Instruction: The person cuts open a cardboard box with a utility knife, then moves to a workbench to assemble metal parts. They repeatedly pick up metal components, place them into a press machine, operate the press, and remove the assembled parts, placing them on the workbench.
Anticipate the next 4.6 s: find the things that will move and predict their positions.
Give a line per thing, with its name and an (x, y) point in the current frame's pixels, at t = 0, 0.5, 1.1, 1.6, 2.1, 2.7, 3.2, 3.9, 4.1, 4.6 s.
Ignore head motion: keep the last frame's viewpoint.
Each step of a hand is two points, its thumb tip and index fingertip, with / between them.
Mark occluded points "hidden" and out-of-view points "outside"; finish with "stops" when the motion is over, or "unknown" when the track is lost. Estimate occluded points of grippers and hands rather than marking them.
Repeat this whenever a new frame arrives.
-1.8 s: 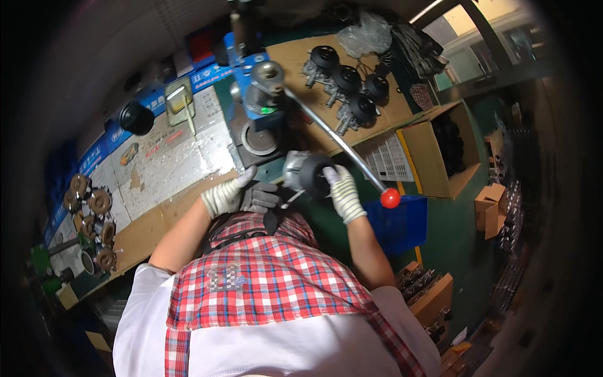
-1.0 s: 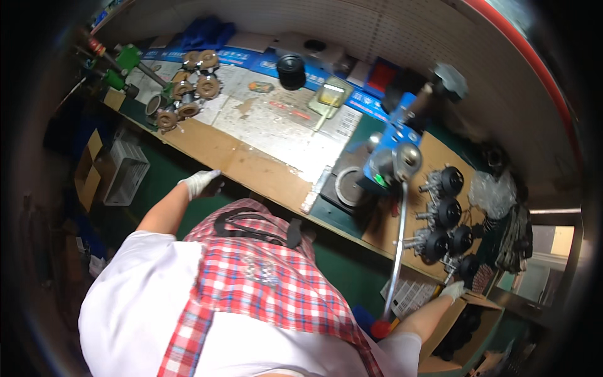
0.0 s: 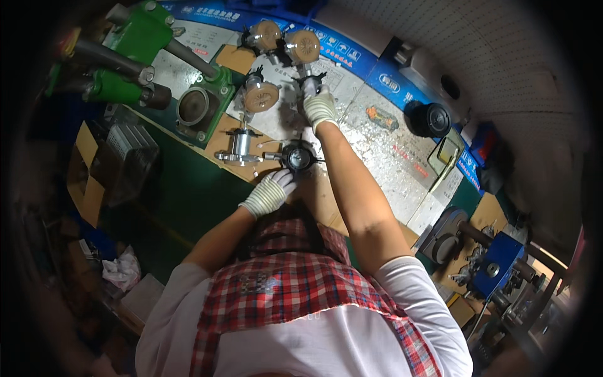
metal motor assembly with tan impeller: (263, 37) (263, 37) (263, 37) (263, 37) (263, 37) (269, 34) (375, 166) (388, 227) (392, 222) (418, 230)
metal motor assembly with tan impeller: (302, 47) (302, 47) (302, 47) (318, 49) (390, 107) stops
metal motor assembly with tan impeller: (311, 90) (384, 191) (385, 193) (385, 193) (385, 193) (385, 193) (378, 186) (377, 174) stops
metal motor assembly with tan impeller: (259, 94) (259, 94) (259, 94) (258, 94) (330, 86) (328, 99) stops
metal motor assembly with tan impeller: (240, 146) (235, 137) (361, 121) (360, 132) (359, 145) stops
thin white brush: (444, 170) (444, 170) (444, 170) (444, 170) (444, 170) (444, 170) (444, 170) (442, 169) (441, 193) (463, 239)
left hand: (285, 191)/(294, 183) (234, 153)/(238, 136) (377, 148)/(380, 143) (262, 108)/(261, 87) (342, 118)/(359, 100) (277, 34)/(261, 33) (369, 184)/(372, 163) (375, 247)/(382, 242) (363, 245)/(373, 230) (418, 238)/(416, 223)
right hand: (305, 83)/(320, 86) (389, 200)/(392, 193) (406, 152)/(404, 142) (317, 54)/(335, 41) (407, 124)/(408, 118) (409, 158)/(412, 148) (386, 180)/(403, 174) (437, 176)/(439, 179) (442, 194)/(437, 191) (458, 248)/(457, 242)

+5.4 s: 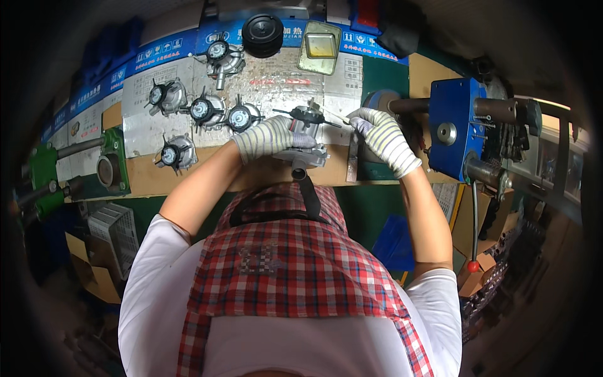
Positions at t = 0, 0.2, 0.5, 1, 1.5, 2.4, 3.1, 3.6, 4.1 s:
metal motor assembly with tan impeller: (305, 136) (298, 129) (265, 126) (218, 106) (278, 141) (393, 151) (391, 146) (396, 150) (397, 153)
thin white brush: (343, 119) (336, 87) (325, 60) hidden hidden (322, 64) stops
black plastic fan wheel: (262, 31) (262, 31) (262, 31) (256, 31) (305, 133) (396, 137) (394, 128) (402, 128) (397, 132)
left hand: (315, 144)/(312, 146) (307, 136)/(309, 135) (262, 155)/(274, 126) (228, 111)/(234, 103) (288, 135)/(279, 104) (392, 150)/(387, 124) (403, 152)/(400, 119) (408, 149)/(405, 114) (401, 150)/(397, 114)
right hand: (354, 119)/(350, 122) (348, 96)/(344, 100) (329, 68)/(338, 70) (258, 43)/(256, 28) (331, 119)/(329, 100) (422, 135)/(428, 136) (414, 130)/(415, 134) (435, 208)/(437, 205) (421, 180)/(419, 182)

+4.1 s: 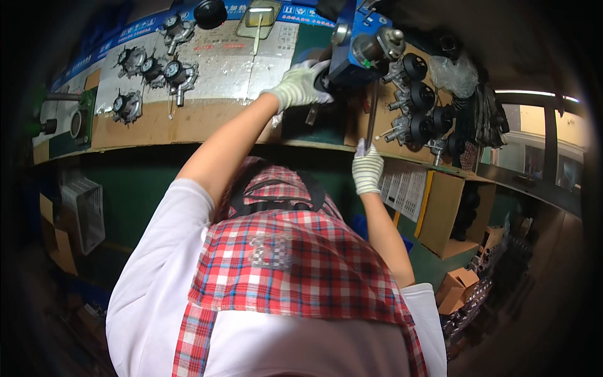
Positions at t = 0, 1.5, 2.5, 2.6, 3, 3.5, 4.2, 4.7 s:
metal motor assembly with tan impeller: (320, 99) (257, 89) (201, 49) (202, 49) (212, 52) (215, 58) (217, 88) (222, 98)
black plastic fan wheel: (324, 82) (264, 100) (216, 82) (218, 86) (225, 89) (222, 96) (240, 106) hidden
left hand: (326, 97)/(321, 62) (250, 106)/(239, 78) (204, 51)/(208, 46) (207, 52)/(208, 47) (215, 54)/(217, 54) (207, 95)/(195, 69) (209, 52)/(220, 70) (210, 73)/(211, 81)
right hand: (361, 139)/(362, 146) (257, 102)/(278, 86) (201, 94)/(243, 46) (236, 76)/(268, 51) (229, 73)/(256, 57) (234, 60)/(221, 64) (243, 64)/(243, 72) (247, 66)/(242, 90)

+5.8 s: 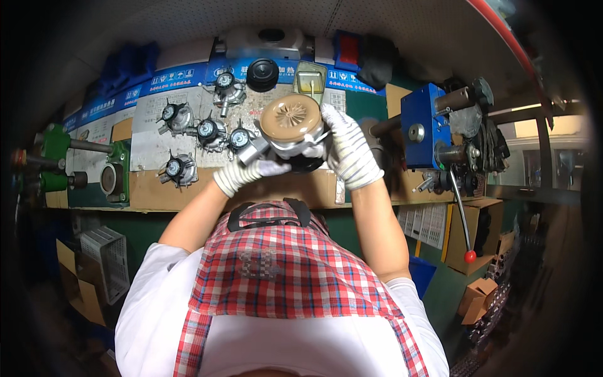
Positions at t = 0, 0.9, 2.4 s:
metal motor assembly with tan impeller: (293, 128) (277, 150) (261, 142)
black plastic fan wheel: (305, 160) (286, 183) (272, 176)
left hand: (287, 162)/(289, 133) (275, 157)/(280, 132) (255, 149)/(266, 131)
right hand: (325, 103)/(308, 106) (332, 155)/(345, 139) (303, 175)/(319, 151)

